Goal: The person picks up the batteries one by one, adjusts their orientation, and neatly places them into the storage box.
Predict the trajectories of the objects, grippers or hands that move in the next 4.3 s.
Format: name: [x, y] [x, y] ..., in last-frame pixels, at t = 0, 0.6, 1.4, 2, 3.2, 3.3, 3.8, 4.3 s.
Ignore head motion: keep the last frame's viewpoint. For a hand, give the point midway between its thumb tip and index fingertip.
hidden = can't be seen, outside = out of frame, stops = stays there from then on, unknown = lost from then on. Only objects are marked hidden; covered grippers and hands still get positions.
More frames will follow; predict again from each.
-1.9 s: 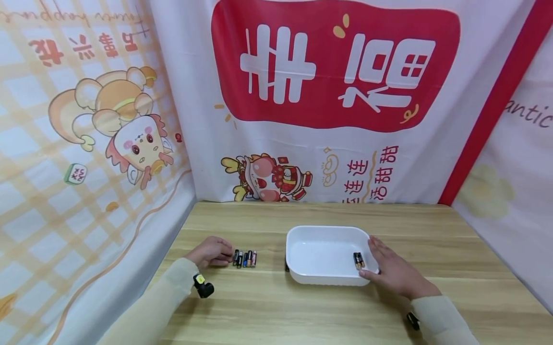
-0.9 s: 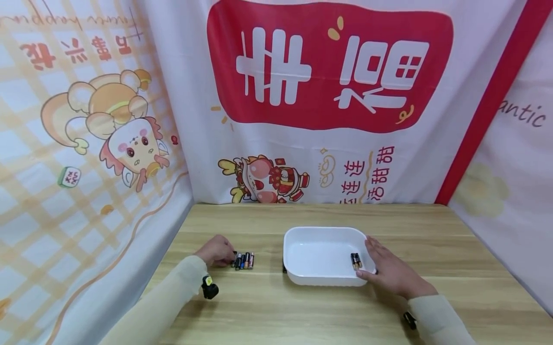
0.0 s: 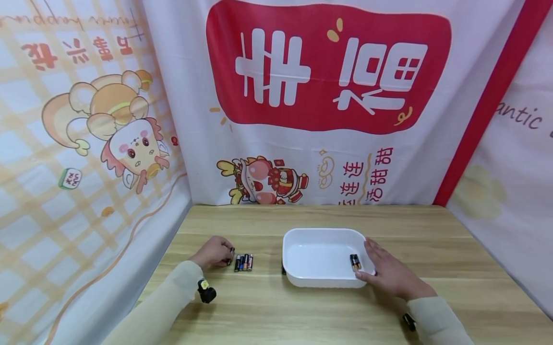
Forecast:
black battery with grey markings: [231, 257] [231, 253] [243, 247] [264, 241] [296, 237] [298, 236] [306, 238] [313, 238]
left hand: [229, 252] [228, 248] [239, 241] [261, 235] [292, 231] [294, 231] [302, 233] [310, 234]

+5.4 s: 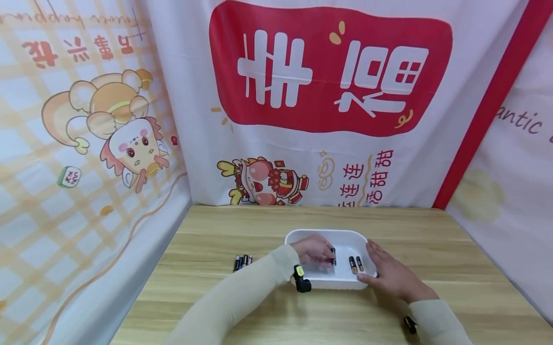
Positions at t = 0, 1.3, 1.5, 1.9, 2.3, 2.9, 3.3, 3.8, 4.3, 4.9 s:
black battery with grey markings: [334, 256] [344, 263] stops
left hand: [331, 255] [342, 262] [343, 263] [343, 264] [342, 264] [339, 258] [324, 249] [284, 239] [258, 244] [257, 254]

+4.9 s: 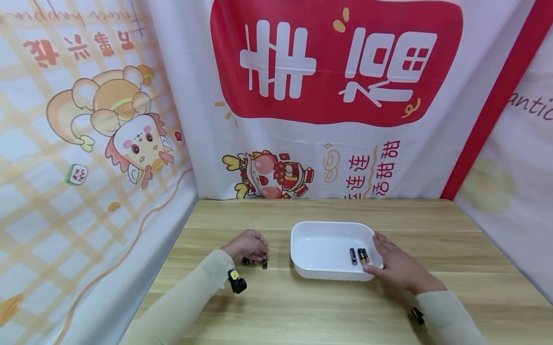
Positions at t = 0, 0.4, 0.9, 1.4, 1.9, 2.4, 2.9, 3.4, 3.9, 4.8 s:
black and silver battery: [244, 259] [244, 259] [244, 259] [243, 256] [241, 258] [240, 257] [243, 249] [246, 246] [248, 240] [284, 232]
left hand: [265, 248] [255, 244] [236, 249] [240, 252] [239, 255] [239, 253] [241, 244] [243, 241] [245, 236] [282, 227]

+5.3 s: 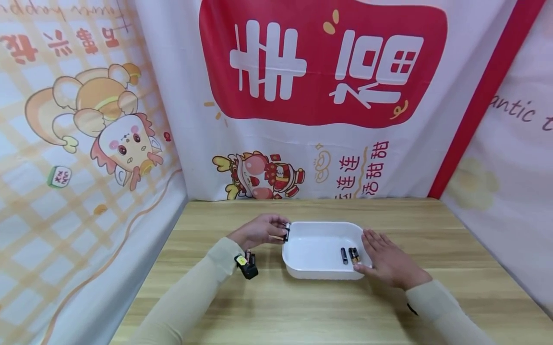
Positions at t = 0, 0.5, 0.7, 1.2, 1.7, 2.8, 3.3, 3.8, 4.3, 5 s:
black and silver battery: [287, 232] [294, 232] [300, 231] [306, 233] [311, 235] [322, 241] [327, 243] [329, 245] [330, 246] [334, 253]
left hand: [284, 227] [292, 226] [297, 226] [302, 229] [307, 231] [318, 239] [323, 240] [325, 243] [326, 244] [331, 253]

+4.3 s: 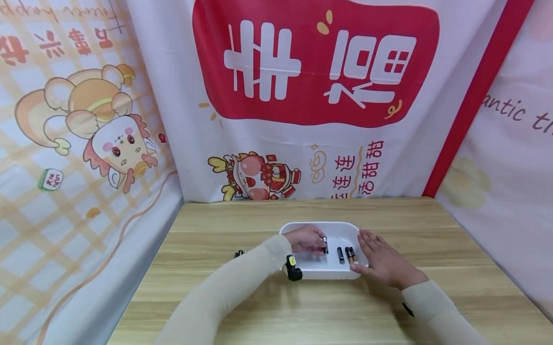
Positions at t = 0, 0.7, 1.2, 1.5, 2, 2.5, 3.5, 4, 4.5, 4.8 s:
black and silver battery: [326, 245] [329, 252] [334, 254] [335, 256] stops
left hand: [322, 244] [327, 252] [329, 254] [331, 254] [330, 253] [329, 254] [322, 241] [309, 238] [293, 232] [285, 234]

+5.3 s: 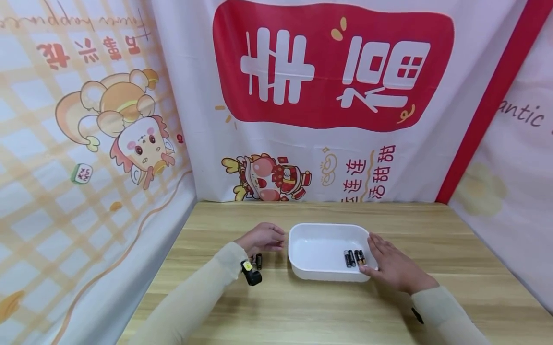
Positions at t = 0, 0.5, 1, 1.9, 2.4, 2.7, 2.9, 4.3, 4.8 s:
blue and black battery: [247, 257] [247, 257] [247, 257] [247, 257] [246, 258] [240, 259] [239, 258] [236, 240] [243, 236]
left hand: [281, 236] [267, 239] [254, 241] [242, 251] [242, 254] [239, 255] [237, 254] [233, 236] [239, 232]

